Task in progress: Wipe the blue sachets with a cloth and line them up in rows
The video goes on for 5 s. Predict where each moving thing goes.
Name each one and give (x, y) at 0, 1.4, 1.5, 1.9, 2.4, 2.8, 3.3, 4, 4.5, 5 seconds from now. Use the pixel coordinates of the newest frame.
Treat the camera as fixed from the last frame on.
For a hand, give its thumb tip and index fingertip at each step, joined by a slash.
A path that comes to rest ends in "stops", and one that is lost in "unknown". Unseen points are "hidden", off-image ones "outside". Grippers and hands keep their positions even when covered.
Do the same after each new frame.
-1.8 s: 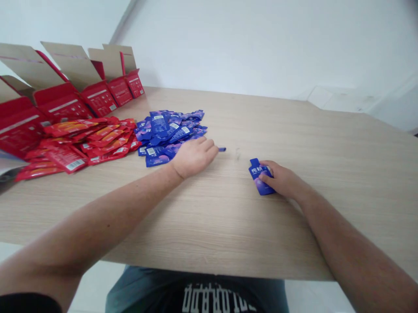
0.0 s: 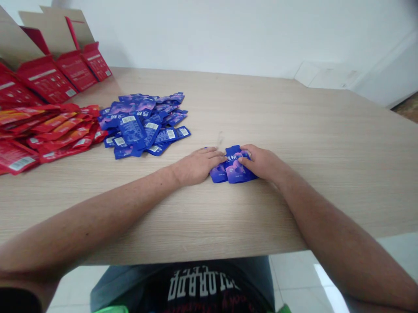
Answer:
blue sachet: hidden (149, 196) (151, 194) (154, 191) (197, 181) (191, 173) (204, 165) (211, 165) (211, 160) (207, 158)
left hand: (213, 167)/(227, 160) (138, 216)/(145, 193) (139, 213)/(143, 188) (146, 200)/(147, 197) (206, 168)/(206, 149) (200, 193)/(201, 167) (216, 184)/(212, 158) (225, 186)/(224, 156) (231, 189)/(237, 164) (220, 182)/(230, 166)
right hand: (239, 158)/(240, 148) (247, 158)/(250, 147) (247, 158)/(250, 147) (246, 159)/(248, 147) (245, 159)/(247, 146) (243, 160)/(245, 147) (238, 169)/(240, 148) (238, 167)/(237, 153) (244, 160)/(241, 147) (244, 164)/(239, 155)

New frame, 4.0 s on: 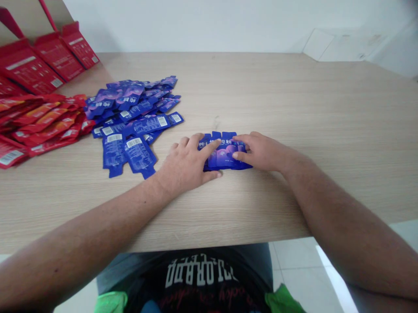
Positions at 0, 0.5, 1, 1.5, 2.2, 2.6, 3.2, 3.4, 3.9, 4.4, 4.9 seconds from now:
blue sachet: (242, 154) (241, 155) (241, 154) (236, 154) (240, 150) (242, 150) (252, 148) stops
blue sachet: (229, 153) (231, 153) (227, 154) (217, 153) (225, 152) (226, 150) (236, 148) stops
blue sachet: (219, 153) (220, 153) (215, 152) hidden hidden (213, 151) (226, 148) stops
blue sachet: (206, 152) (207, 147) (202, 145) (195, 145) (199, 152) (201, 156) (215, 150) stops
blue sachet: (140, 155) (140, 155) (140, 155) (140, 155) (140, 155) (140, 155) (140, 155) (142, 162) (162, 154) (184, 142) (203, 152)
left hand: (221, 174)/(219, 141) (227, 176)/(234, 150) (215, 169)/(226, 152) (209, 170)/(220, 153) (222, 168)/(226, 140) (207, 166)/(213, 144) (198, 159)/(205, 141) (140, 153)/(166, 146) (151, 156)/(164, 151) (186, 137)/(180, 132) (182, 153)/(178, 131)
right hand: (235, 154)/(234, 138) (242, 146)/(239, 132) (242, 150)/(237, 140) (238, 172)/(234, 145) (242, 163)/(241, 148) (243, 168)/(235, 140) (248, 152)/(244, 137) (249, 144)/(246, 132) (255, 134)/(254, 122) stops

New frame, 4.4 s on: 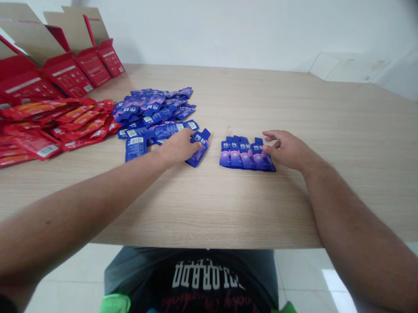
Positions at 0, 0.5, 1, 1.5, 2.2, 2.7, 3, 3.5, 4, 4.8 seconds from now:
blue sachet: (199, 148) (216, 159) stops
blue sachet: (136, 149) (136, 149) (135, 152) (144, 162) (199, 158) (206, 159) stops
blue sachet: (168, 130) (168, 130) (168, 130) (168, 130) (168, 130) (170, 130) (168, 130) (172, 124) (180, 165) (188, 160)
left hand: (201, 143)/(195, 139) (198, 158)/(194, 138) (145, 157)/(126, 137) (137, 170)/(143, 161) (198, 150)/(189, 159) (171, 135)/(168, 131) (165, 135)/(163, 127) (167, 129)/(166, 123) (178, 152)/(187, 153) (193, 179)/(199, 162)

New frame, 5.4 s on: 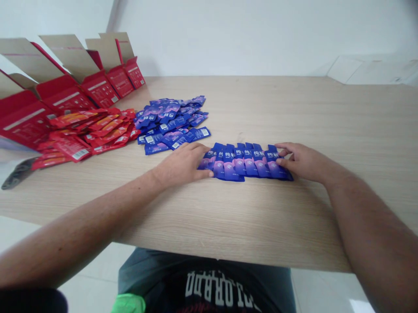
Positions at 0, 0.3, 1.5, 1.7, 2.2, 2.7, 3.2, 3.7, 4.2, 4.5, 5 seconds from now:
blue sachet: (181, 140) (180, 139) (199, 157) (205, 163) (205, 164) (205, 164) (205, 164) hidden hidden hidden hidden
blue sachet: (157, 148) (157, 148) (157, 148) (157, 148) (158, 149) (162, 155) (166, 162) (203, 167) stops
blue sachet: hidden hidden (169, 135) (169, 135) (169, 135) (169, 135) (169, 135) (169, 135) (172, 133) (169, 129) (184, 163)
left hand: (211, 171)/(209, 150) (187, 144)/(183, 136) (196, 147)/(192, 151) (207, 150)/(203, 154) (155, 149)/(155, 148) unknown

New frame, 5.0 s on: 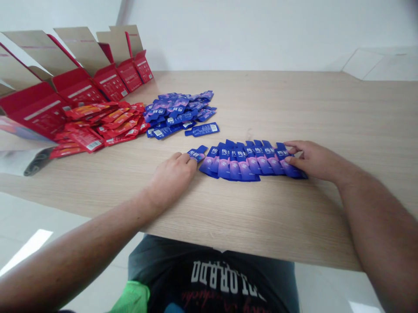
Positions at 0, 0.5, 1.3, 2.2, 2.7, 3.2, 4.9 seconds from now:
blue sachet: (290, 163) (290, 163) (290, 162) hidden hidden hidden (319, 166)
blue sachet: (211, 163) (211, 163) (214, 164) hidden hidden hidden (238, 153)
blue sachet: (195, 156) (192, 160) (211, 155) hidden hidden hidden (228, 152)
left hand: (193, 170)/(194, 171) (192, 171)/(193, 156) (222, 187)/(222, 150) (244, 182)/(245, 153) (246, 183)/(247, 153) (250, 177)/(247, 149) (206, 134)/(206, 126)
right hand: (284, 158)/(281, 144) (284, 158)/(281, 145) (282, 157)/(282, 139) (258, 181)/(256, 150) (252, 184)/(254, 152) (252, 181)/(253, 152) (332, 137)/(328, 126)

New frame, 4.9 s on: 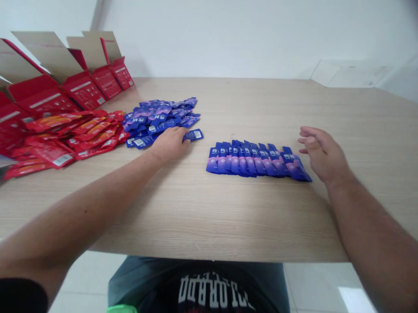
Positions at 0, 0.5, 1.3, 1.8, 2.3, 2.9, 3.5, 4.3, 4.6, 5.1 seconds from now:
blue sachet: (190, 136) (187, 139) (191, 163) (203, 158) (205, 161) (208, 160) (204, 159) stops
blue sachet: hidden hidden hidden hidden hidden hidden (163, 129) (183, 150) (193, 157) (197, 159)
left hand: (190, 141)/(190, 133) (187, 144)/(184, 137) (187, 160)/(186, 150) (196, 167)/(204, 156) (200, 166)/(208, 154) (221, 175)/(215, 153) (167, 133)/(167, 127) (176, 147)/(173, 151) (188, 156)/(184, 163) (190, 151)/(184, 159)
right hand: (304, 139)/(301, 130) (297, 144)/(300, 129) (294, 145)/(300, 128) (293, 145)/(299, 128) (293, 145)/(300, 128) (292, 147)/(298, 129) (291, 150)/(296, 130) stops

